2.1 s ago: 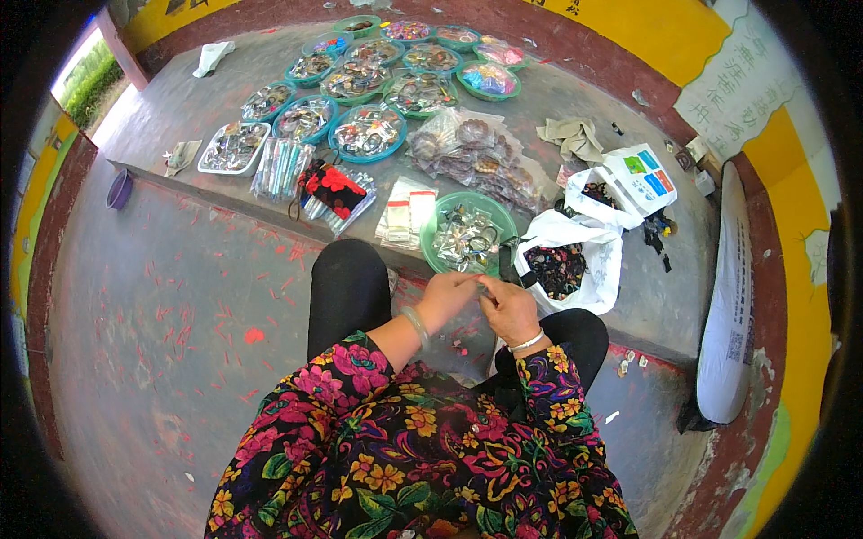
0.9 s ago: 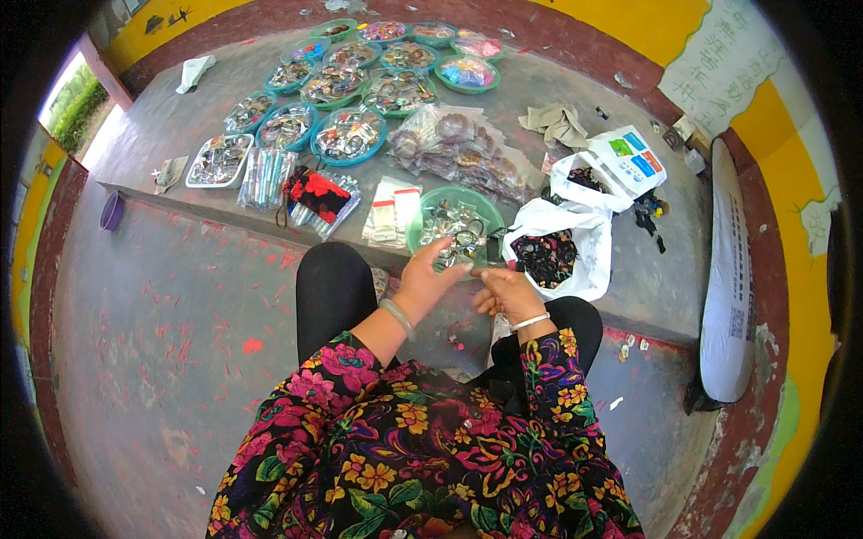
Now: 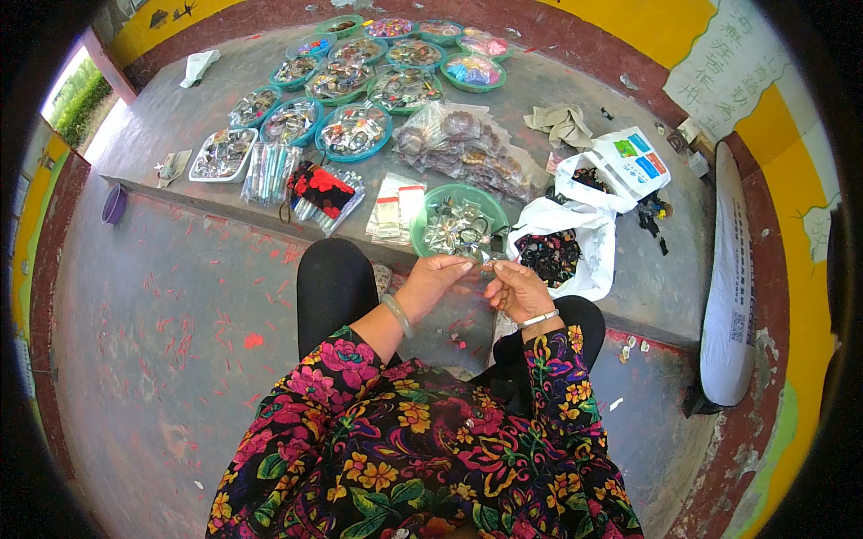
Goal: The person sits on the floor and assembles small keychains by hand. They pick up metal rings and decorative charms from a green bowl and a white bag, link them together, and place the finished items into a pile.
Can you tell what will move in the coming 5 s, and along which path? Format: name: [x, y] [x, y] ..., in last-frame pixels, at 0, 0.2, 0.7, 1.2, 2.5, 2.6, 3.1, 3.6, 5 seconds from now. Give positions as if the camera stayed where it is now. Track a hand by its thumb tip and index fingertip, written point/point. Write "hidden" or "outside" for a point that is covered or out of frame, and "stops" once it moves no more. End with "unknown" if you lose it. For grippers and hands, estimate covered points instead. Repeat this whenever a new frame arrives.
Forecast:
small thin metal keychain fitting: [481, 263] [479, 262] [477, 268] [475, 280] [474, 273] [466, 269] stops
left hand: [466, 264]/[476, 263] [464, 264]/[474, 262] [464, 268]/[469, 266] [468, 278]/[474, 281] [462, 267]/[470, 268] [454, 261]/[462, 262] [468, 275]/[474, 269] [456, 278]/[462, 274] [455, 280]/[463, 275]
right hand: [500, 264]/[484, 266] [498, 264]/[482, 270] [487, 277]/[475, 281] [479, 288]/[470, 293] [481, 281]/[469, 282] [481, 280]/[473, 278] [479, 282]/[482, 286] [474, 293]/[476, 292] [541, 266]/[547, 269]

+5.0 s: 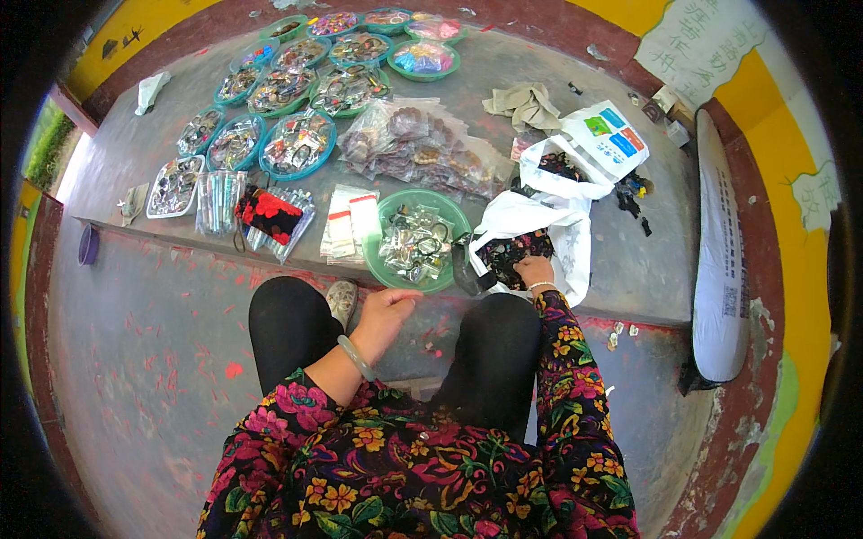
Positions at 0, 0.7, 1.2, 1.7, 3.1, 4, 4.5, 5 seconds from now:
small thin metal keychain fitting: [421, 294] [420, 293] [420, 293] [419, 295] [423, 259] hidden hidden hidden
cream round charm with dark cord: hidden [551, 263] [549, 260] [547, 274] [481, 230] [422, 264] [430, 284] [429, 288]
left hand: [411, 303]/[419, 296] [411, 303]/[421, 296] [411, 303]/[420, 297] [412, 305]/[422, 299] [407, 267]/[416, 262] [420, 268]/[428, 263] [425, 270]/[436, 275] [425, 268]/[438, 273]
right hand: [512, 266]/[519, 268] [571, 235]/[564, 240] [572, 241]/[567, 243] [548, 259]/[553, 247] [479, 240]/[478, 216] [430, 266]/[429, 262] [438, 279]/[432, 274] [434, 285]/[430, 275]

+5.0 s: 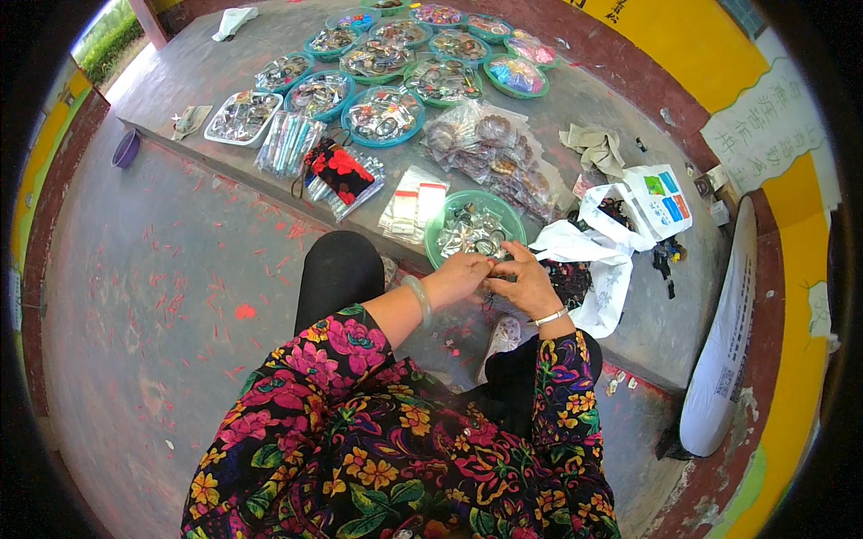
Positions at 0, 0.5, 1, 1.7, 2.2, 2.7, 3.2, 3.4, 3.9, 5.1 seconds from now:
cream round charm with dark cord: [487, 284] [492, 284] [490, 285] [483, 294] [481, 286] [483, 286] [484, 270] [481, 255] [494, 251] [497, 265]
left hand: [490, 265]/[498, 273] [492, 280]/[501, 276] [489, 274]/[499, 274] [493, 277]/[504, 282] [490, 271]/[497, 269] [485, 296]/[487, 287] [485, 282]/[486, 275] [483, 263]/[486, 258] [484, 260]/[488, 251] [488, 278]/[493, 269]
right hand: [493, 283]/[492, 272] [502, 273]/[501, 267] [504, 288]/[499, 274] [491, 300]/[487, 296] [495, 285]/[490, 278] [495, 286]/[489, 277] [522, 262]/[517, 247] [526, 277]/[515, 278] [513, 245]/[506, 238] [515, 262]/[517, 257]

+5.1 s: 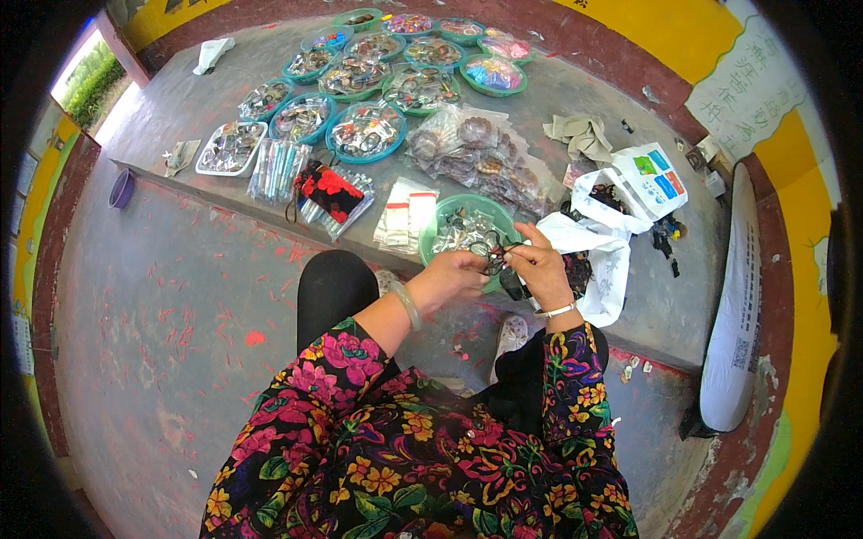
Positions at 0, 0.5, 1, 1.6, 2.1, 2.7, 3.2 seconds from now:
right hand: [508, 260]/[510, 255] [505, 264]/[507, 259] [500, 271]/[503, 267] [526, 242]/[523, 244] [507, 259]/[506, 255] [514, 241]/[507, 246] [498, 260]/[503, 256]

